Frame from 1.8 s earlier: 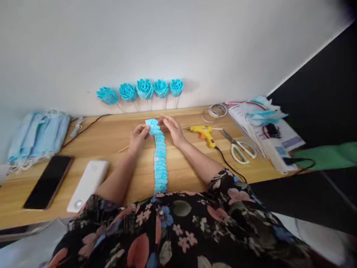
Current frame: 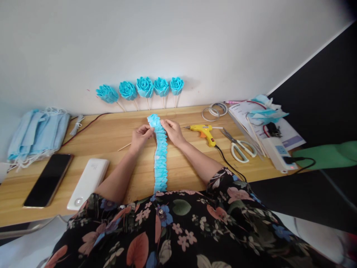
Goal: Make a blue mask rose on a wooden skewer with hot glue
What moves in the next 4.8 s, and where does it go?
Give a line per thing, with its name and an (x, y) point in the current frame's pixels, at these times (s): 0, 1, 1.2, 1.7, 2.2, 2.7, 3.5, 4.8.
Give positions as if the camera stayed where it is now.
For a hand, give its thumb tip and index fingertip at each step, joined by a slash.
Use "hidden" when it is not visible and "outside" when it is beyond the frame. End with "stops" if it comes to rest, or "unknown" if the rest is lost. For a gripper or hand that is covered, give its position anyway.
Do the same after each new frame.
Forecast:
pleated blue mask petal strip: (161, 152) (158, 152) (158, 152) (158, 149) (157, 147) (158, 142) (157, 139) (157, 134)
left hand: (156, 127)/(152, 131) (152, 124)/(151, 131) (153, 126)/(148, 131) (149, 123)/(152, 129) (146, 121)/(150, 128) (151, 124)/(149, 132) (151, 125)/(149, 130) (154, 126)/(150, 132)
right hand: (161, 120)/(162, 128) (158, 123)/(159, 127) (160, 121)/(162, 129) (158, 123)/(160, 128) (156, 124)/(161, 131) (158, 122)/(161, 131) (157, 123)/(162, 132) (154, 127)/(161, 133)

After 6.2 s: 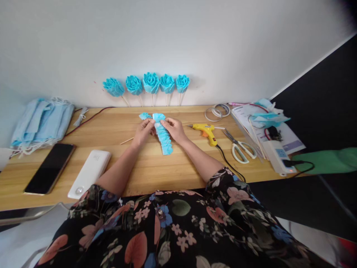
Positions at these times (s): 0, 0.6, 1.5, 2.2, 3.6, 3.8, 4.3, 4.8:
pleated blue mask petal strip: (160, 125) (159, 123) (158, 121) (157, 118) stops

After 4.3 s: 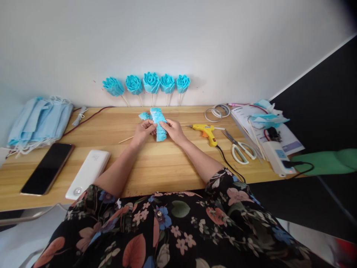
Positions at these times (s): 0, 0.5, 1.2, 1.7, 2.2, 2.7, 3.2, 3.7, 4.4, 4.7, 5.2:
left hand: (160, 124)/(155, 127) (159, 124)/(154, 127) (152, 117)/(151, 125) (159, 122)/(154, 127) (159, 122)/(154, 127) (160, 122)/(155, 127) (160, 123)/(154, 125) (160, 123)/(154, 127) (158, 122)/(153, 126) (158, 122)/(154, 127) (161, 124)/(155, 127)

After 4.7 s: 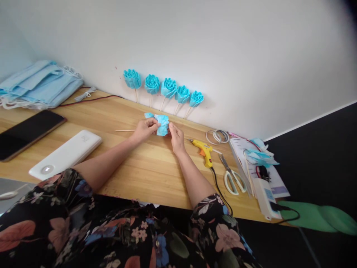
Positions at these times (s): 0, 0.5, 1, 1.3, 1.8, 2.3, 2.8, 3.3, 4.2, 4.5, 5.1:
pleated blue mask petal strip: (163, 122) (162, 122) (162, 123) (162, 122) (164, 123) (159, 121) (163, 124) (161, 123) (171, 111) (183, 125) (185, 166)
right hand: (170, 123)/(167, 133) (167, 125)/(169, 134) (166, 124)/(165, 133) (166, 125)/(165, 131) (170, 123)/(165, 131) (171, 126)/(173, 117) (174, 122)/(172, 129) (166, 125)/(166, 126) (200, 101)/(194, 104) (223, 114)/(218, 117) (207, 187)/(209, 186)

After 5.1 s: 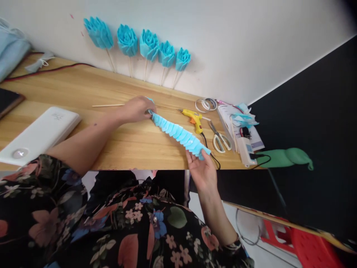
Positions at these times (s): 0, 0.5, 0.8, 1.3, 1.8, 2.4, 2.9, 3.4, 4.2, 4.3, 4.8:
pleated blue mask petal strip: (177, 133) (169, 132) (164, 132) (165, 135) (156, 123) (156, 128) (155, 128) (154, 127) (156, 124) stops
wooden skewer with blue tip: (120, 105) (105, 106) (95, 106) (109, 97) stops
right hand: (200, 149)/(201, 148) (176, 168)/(173, 156) (181, 164)/(179, 157) (164, 109)/(164, 109) (149, 101)/(150, 96) (163, 94)/(161, 96) (172, 91)/(162, 90) (164, 95)/(163, 96) (161, 96)/(161, 90) (161, 96)/(162, 88) (157, 98)/(163, 87)

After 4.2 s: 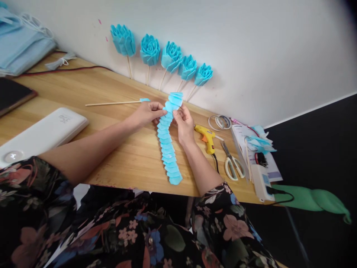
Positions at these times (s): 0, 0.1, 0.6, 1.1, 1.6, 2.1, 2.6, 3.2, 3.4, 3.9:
pleated blue mask petal strip: (165, 136) (164, 136) (165, 134) (165, 130) (165, 129) (161, 129) (162, 132) stops
left hand: (170, 113)/(164, 114) (168, 111)/(162, 112) (169, 113)/(168, 107) (167, 110)/(166, 108) (168, 111)/(160, 116) (169, 110)/(160, 112) (172, 112)/(163, 116) (170, 110)/(164, 116) (172, 112)/(165, 115) (173, 115)/(167, 117)
right hand: (175, 109)/(175, 101) (175, 108)/(176, 99) (170, 110)/(177, 99) (170, 111)/(168, 112) (173, 109)/(171, 116) (172, 110)/(169, 117) (171, 112)/(170, 118) (171, 110)/(170, 116) (170, 111)/(169, 117) (171, 111)/(167, 115)

